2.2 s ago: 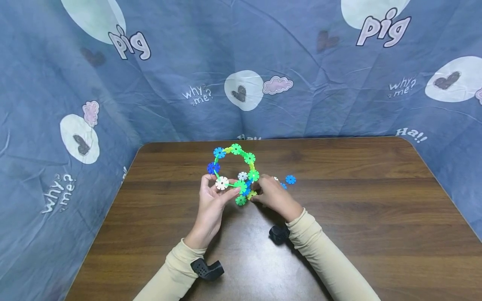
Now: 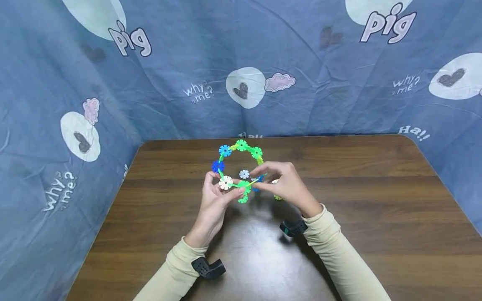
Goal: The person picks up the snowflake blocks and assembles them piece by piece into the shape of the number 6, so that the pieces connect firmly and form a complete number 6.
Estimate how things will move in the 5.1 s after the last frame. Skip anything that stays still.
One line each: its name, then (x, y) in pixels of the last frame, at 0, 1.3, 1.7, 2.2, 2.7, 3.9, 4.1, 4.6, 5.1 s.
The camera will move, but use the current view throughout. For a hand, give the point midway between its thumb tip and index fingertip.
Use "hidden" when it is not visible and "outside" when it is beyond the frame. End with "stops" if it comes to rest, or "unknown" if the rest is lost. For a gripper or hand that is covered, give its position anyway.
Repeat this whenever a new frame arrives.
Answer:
multicolored snowflake block ring: (240, 166) (242, 164) (245, 165) (252, 171) (252, 174) (249, 181) stops
yellow snowflake block: (252, 183) (253, 185) (254, 188) (252, 194) (253, 196) (250, 203) stops
left hand: (224, 184) (225, 184) (228, 185) (229, 183) (223, 174) (219, 175) stops
right hand: (247, 179) (255, 182) (254, 185) (263, 157) (262, 160) (259, 167) (258, 168) (259, 169) (267, 170)

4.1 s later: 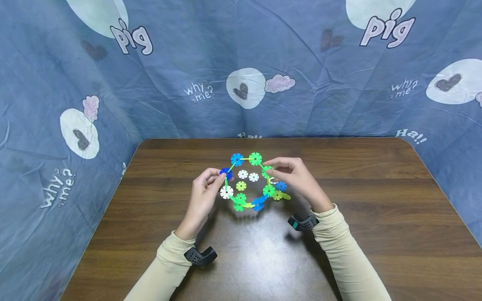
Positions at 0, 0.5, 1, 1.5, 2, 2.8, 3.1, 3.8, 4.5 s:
multicolored snowflake block ring: (248, 181) (248, 182) (248, 181) (249, 183) (249, 183) (257, 206) (260, 228) (256, 235) (255, 233)
yellow snowflake block: (249, 205) (249, 205) (249, 204) (249, 206) (250, 207) (246, 230) (241, 247) (233, 250) (233, 247)
joined pair of yellow snowflake blocks: (281, 196) (281, 196) (281, 196) (281, 195) (281, 186) (285, 167) (273, 177) (263, 190) (261, 191)
left hand: (218, 174) (219, 174) (218, 174) (220, 175) (220, 175) (231, 186) (240, 199) stops
right hand: (257, 169) (259, 169) (266, 170) (276, 197) (279, 186) (280, 170) (270, 182) (258, 193) (256, 193)

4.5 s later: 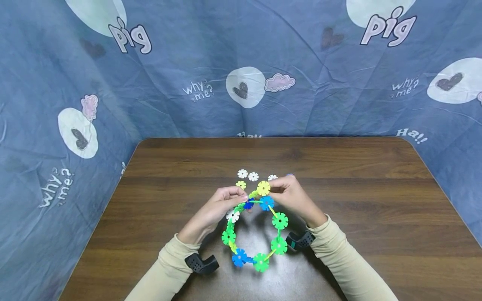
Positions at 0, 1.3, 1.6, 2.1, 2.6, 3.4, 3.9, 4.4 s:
multicolored snowflake block ring: (255, 233) (261, 189) (259, 191) (255, 196) (254, 195) (255, 215) (255, 230) (249, 240)
yellow snowflake block: (232, 247) (267, 212) (264, 213) (261, 218) (257, 218) (251, 238) (244, 253) (232, 258)
joined pair of yellow snowflake blocks: (261, 191) (237, 167) (234, 172) (229, 176) (227, 175) (238, 184) (244, 195) (248, 203)
blue snowflake block: hidden hidden hidden hidden hidden (280, 185) (283, 192) (262, 190)
left hand: (241, 200) (230, 183) (227, 177) (220, 181) (220, 177) (229, 184) (237, 195) (240, 202)
right hand: (256, 193) (265, 171) (263, 173) (259, 178) (258, 179) (271, 183) (274, 192) (256, 192)

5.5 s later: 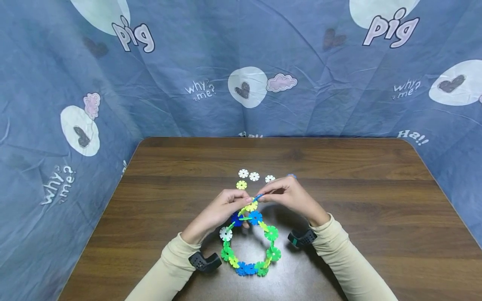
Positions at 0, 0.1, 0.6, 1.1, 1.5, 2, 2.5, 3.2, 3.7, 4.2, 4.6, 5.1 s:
joined pair of yellow snowflake blocks: (249, 207) (251, 206) (249, 205) (247, 209) (247, 208) (247, 207) (247, 205) (243, 202) (243, 203) (243, 210) (239, 212) (238, 215)
blue snowflake block: (258, 197) (258, 196) (256, 194) (252, 196) (253, 195) (253, 195) (253, 193) (251, 190) (250, 190) (247, 197) (243, 200) (241, 201)
white snowflake block: (270, 178) (270, 178) (270, 178) (271, 181) (270, 177) (259, 188) (256, 184) (256, 181) (254, 182) (250, 188) (247, 192) (244, 193)
left hand: (244, 204) (244, 204) (243, 200) (246, 196) (246, 196) (246, 195) (244, 194) (243, 191) (242, 191) (241, 190) (237, 191) (236, 190)
right hand: (251, 198) (252, 194) (266, 180) (263, 182) (259, 180) (249, 184) (248, 182) (249, 180) (247, 181) (244, 185) (265, 175) (284, 177)

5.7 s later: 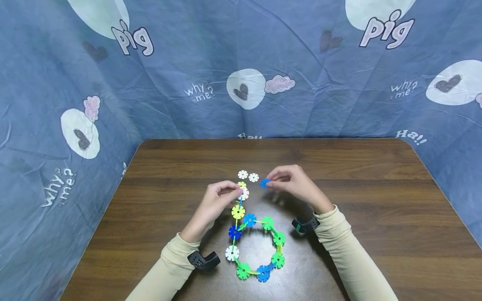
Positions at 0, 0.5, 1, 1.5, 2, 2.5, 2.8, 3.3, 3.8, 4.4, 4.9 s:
multicolored snowflake block ring: (256, 247) (256, 248) (252, 247) (247, 247) (240, 247) (237, 247) (235, 246) (236, 247) (237, 244) stops
joined pair of yellow snowflake blocks: (238, 215) (238, 216) (236, 214) (233, 214) (230, 212) (228, 211) stops
blue snowflake block: (241, 202) (241, 203) (239, 202) (238, 201) (235, 201) (233, 200) (232, 201) hidden hidden (228, 199) (228, 199)
white snowflake block: (243, 193) (244, 194) (243, 193) (242, 194) (241, 195) (239, 195) (239, 195) (234, 189) stops
blue snowflake block: (265, 183) (254, 187) (252, 188) (252, 190) (248, 191) (245, 191) (244, 191) (245, 189) (242, 185) stops
green snowflake block: hidden hidden hidden hidden hidden (242, 199) (242, 199) (242, 199) (242, 198) (247, 195) (248, 181)
right hand: (260, 183) (249, 188) (248, 188) (246, 189) (244, 189) (242, 190) (242, 190) (240, 187) (235, 200) (242, 193) (243, 178)

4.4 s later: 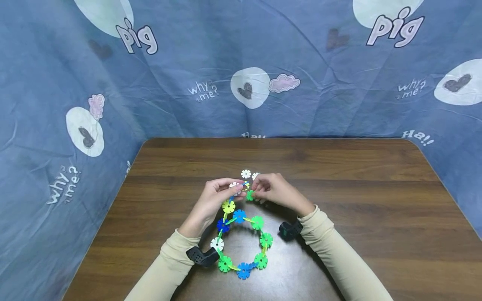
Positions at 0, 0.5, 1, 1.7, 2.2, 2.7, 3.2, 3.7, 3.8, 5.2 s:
multicolored snowflake block ring: (242, 243) (242, 243) (242, 247) (241, 247) (244, 254) (257, 254) (257, 254) (257, 255) stops
joined pair of yellow snowflake blocks: (228, 209) (228, 210) (228, 213) (227, 213) (224, 220) (232, 226) (232, 226) (232, 226) stops
blue snowflake block: (231, 198) (231, 199) (232, 202) (229, 205) (227, 208) (232, 213) (232, 213) stops
white snowflake block: (234, 186) (234, 187) (235, 192) (235, 191) (230, 199) (232, 203) stops
blue snowflake block: (243, 186) (244, 185) (245, 188) (244, 188) (236, 193) (237, 196) stops
green snowflake block: (250, 195) (251, 181) (252, 185) (251, 185) (243, 187) (243, 189) (244, 189) (244, 189) (244, 189) (244, 193)
yellow snowflake block: (246, 185) hidden hidden hidden hidden hidden (252, 186) (261, 197) (263, 198) (253, 193)
right hand: (245, 193) (246, 177) (246, 181) (244, 181) (244, 180) (235, 187) (240, 187) (251, 197) (255, 198) (249, 194)

